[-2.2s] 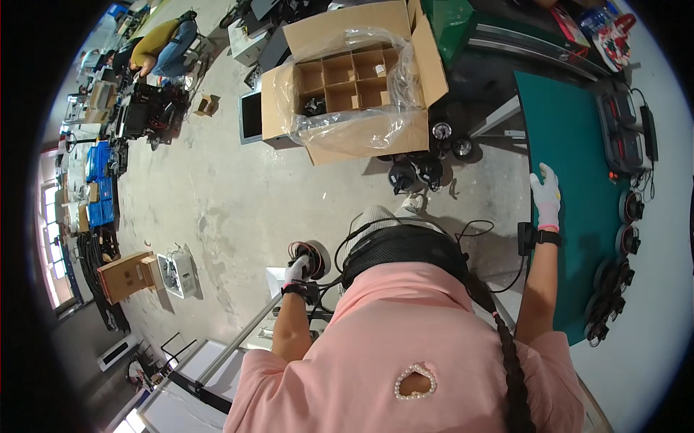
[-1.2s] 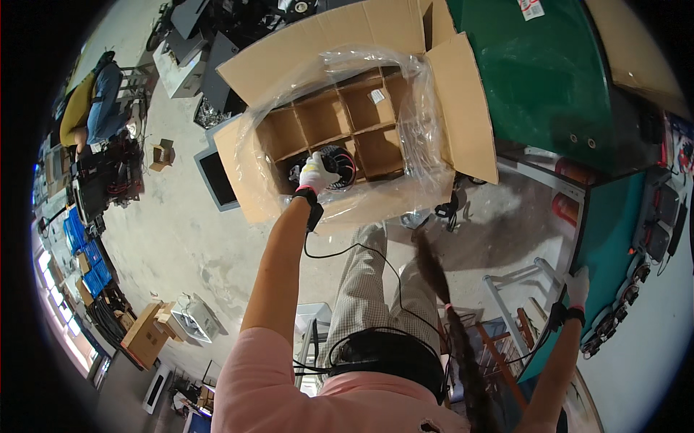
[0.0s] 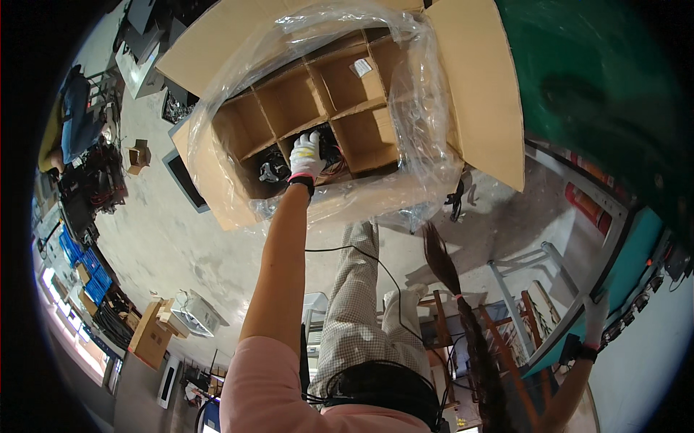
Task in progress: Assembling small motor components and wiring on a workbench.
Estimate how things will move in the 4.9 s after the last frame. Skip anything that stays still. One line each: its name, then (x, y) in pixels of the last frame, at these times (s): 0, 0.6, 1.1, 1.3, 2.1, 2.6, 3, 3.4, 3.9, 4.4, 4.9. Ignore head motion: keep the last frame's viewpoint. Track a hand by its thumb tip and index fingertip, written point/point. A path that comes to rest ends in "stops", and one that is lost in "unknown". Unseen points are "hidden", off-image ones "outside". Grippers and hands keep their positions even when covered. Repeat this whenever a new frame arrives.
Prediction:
round black and grey motor with red wires: (611, 322) (611, 322) (611, 322) (611, 322) (611, 322) (610, 321) (593, 345) (566, 359) (567, 370) (560, 349) (558, 344)
left hand: (321, 161)/(316, 133) (345, 231)/(338, 208) (513, 297)/(530, 287) (563, 309)/(582, 304) (583, 299)/(614, 273) unknown
right hand: (587, 297)/(598, 298) (582, 287)/(594, 282) (498, 392)/(504, 385) (497, 390)/(501, 384) (594, 364)/(601, 361) (607, 326)/(618, 318) (586, 349)/(599, 342) (559, 362)/(571, 357) (562, 368)/(576, 365) (557, 360)/(557, 352) (558, 354)/(555, 349)

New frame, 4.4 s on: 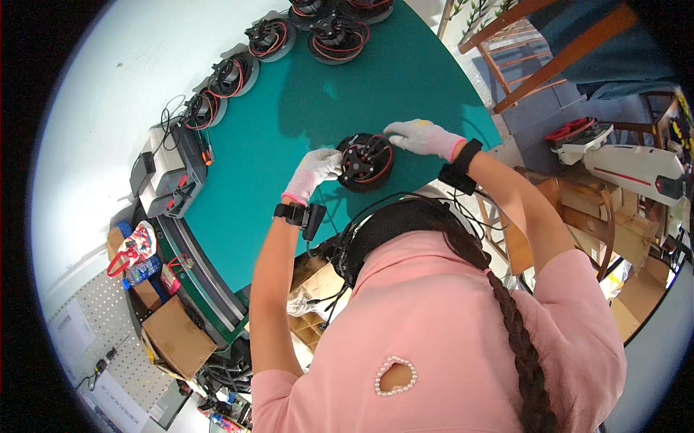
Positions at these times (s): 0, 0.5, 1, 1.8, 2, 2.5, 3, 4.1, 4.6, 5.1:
round black and grey motor with red wires: (364, 162) (364, 166) (362, 166) (364, 182) (367, 177) (370, 169) (375, 171) (380, 178) stops
left hand: (340, 153)/(345, 158) (346, 157)/(346, 160) (347, 197)/(344, 188) (399, 204)/(397, 183) (377, 155)/(354, 125) (375, 162)/(374, 140) (396, 137)/(391, 132) (459, 111)/(456, 108) (467, 102)/(468, 61) (462, 100)/(464, 85)
right hand: (393, 138)/(390, 130) (379, 148)/(382, 150) (381, 146)/(382, 147) (448, 196)/(443, 182) (467, 177)/(462, 161) (487, 99)/(483, 94) (469, 85)/(466, 80) (481, 96)/(472, 88) (477, 107)/(462, 100) (474, 106)/(458, 107)

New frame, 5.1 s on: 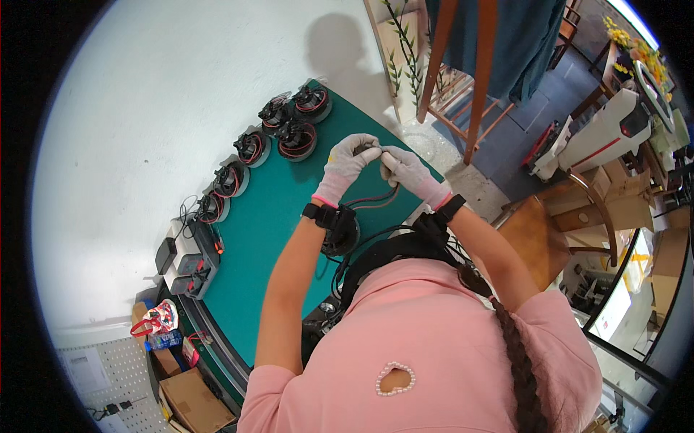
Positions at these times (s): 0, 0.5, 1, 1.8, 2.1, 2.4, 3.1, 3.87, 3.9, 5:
left hand: (377, 153)/(377, 142) (363, 147)/(373, 138) (366, 150)/(379, 142) (381, 169)/(388, 149) (379, 167)/(386, 149) (378, 168)/(387, 152) (380, 171)/(388, 157) (377, 176)/(389, 176) (382, 181)/(389, 182) (382, 185)/(388, 191)
right hand: (383, 153)/(377, 160) (384, 154)/(374, 162) (381, 162)/(373, 169) (378, 166)/(372, 169) (377, 165)/(370, 166) (378, 165)/(370, 164) (381, 170)/(373, 175) (401, 148)/(388, 145) (402, 148)/(390, 145) (409, 127)/(388, 128)

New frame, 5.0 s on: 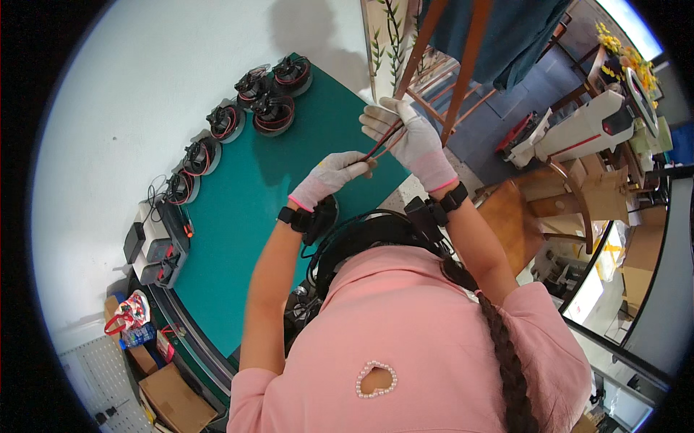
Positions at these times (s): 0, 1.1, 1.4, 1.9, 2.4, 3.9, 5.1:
round black and grey motor with red wires: (318, 214) (306, 204) (307, 206) stops
left hand: (368, 161)/(372, 167) (285, 211)/(283, 205) (301, 219)/(294, 213) (292, 228)/(288, 222) (304, 224)/(300, 216) stops
right hand: (401, 102)/(378, 102) (418, 115)/(405, 116) (413, 113)/(400, 117) (427, 125)/(414, 127) (458, 146)/(442, 145) (465, 170)/(449, 167) (448, 134)/(436, 133)

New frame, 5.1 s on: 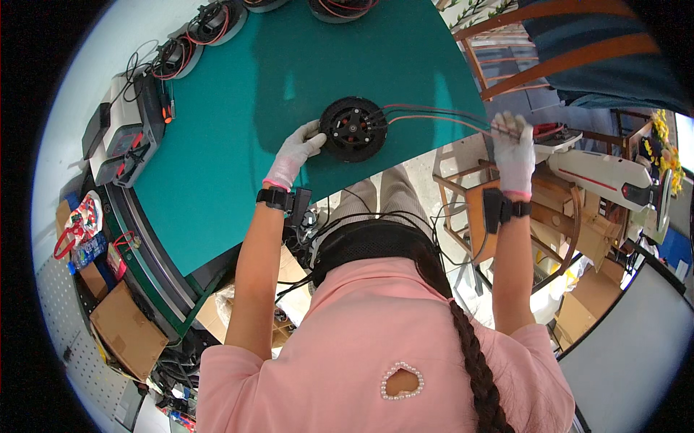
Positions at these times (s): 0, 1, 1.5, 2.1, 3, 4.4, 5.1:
round black and grey motor with red wires: (354, 129) (353, 127) (401, 182) (558, 202) (573, 259) (592, 191) (589, 187)
left hand: (324, 135)/(322, 124) (328, 130)/(325, 119) (352, 151)/(374, 134) (554, 225)/(546, 228) (602, 248)/(589, 194) (588, 288)/(598, 229) (602, 324)/(618, 245)
right hand: (530, 126)/(518, 116) (351, 139)/(343, 120) (430, 194)/(416, 160) (518, 198)/(505, 191) (573, 255)/(596, 255) (610, 195)/(612, 174) (614, 187)/(613, 171)

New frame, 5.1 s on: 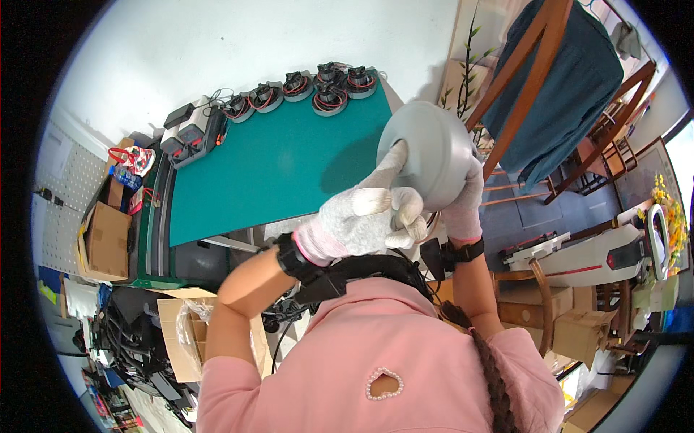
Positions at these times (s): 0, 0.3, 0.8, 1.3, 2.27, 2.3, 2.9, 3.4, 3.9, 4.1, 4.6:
round black and grey motor with red wires: (428, 157) (431, 163) (428, 158) (417, 164) (354, 176) (355, 170) (320, 148) (284, 146) (319, 166) stops
left hand: (386, 195)/(420, 150) (392, 212)/(405, 167) (382, 180)/(402, 154) (367, 187)/(377, 164) (314, 165)/(334, 175) (313, 169)/(329, 180) (266, 142)/(276, 159) (284, 147)/(271, 129) (220, 158)/(227, 158) (211, 170)/(218, 173) (218, 175)/(226, 178)
right hand: (463, 151)/(454, 137) (457, 153)/(451, 137) (457, 151)/(454, 136) (446, 160)/(448, 140) (378, 171)/(375, 153) (379, 158)/(378, 141) (332, 133)/(322, 138) (297, 129)/(304, 128) (316, 170)/(315, 162) (315, 174)/(312, 167) (313, 175)/(306, 166)

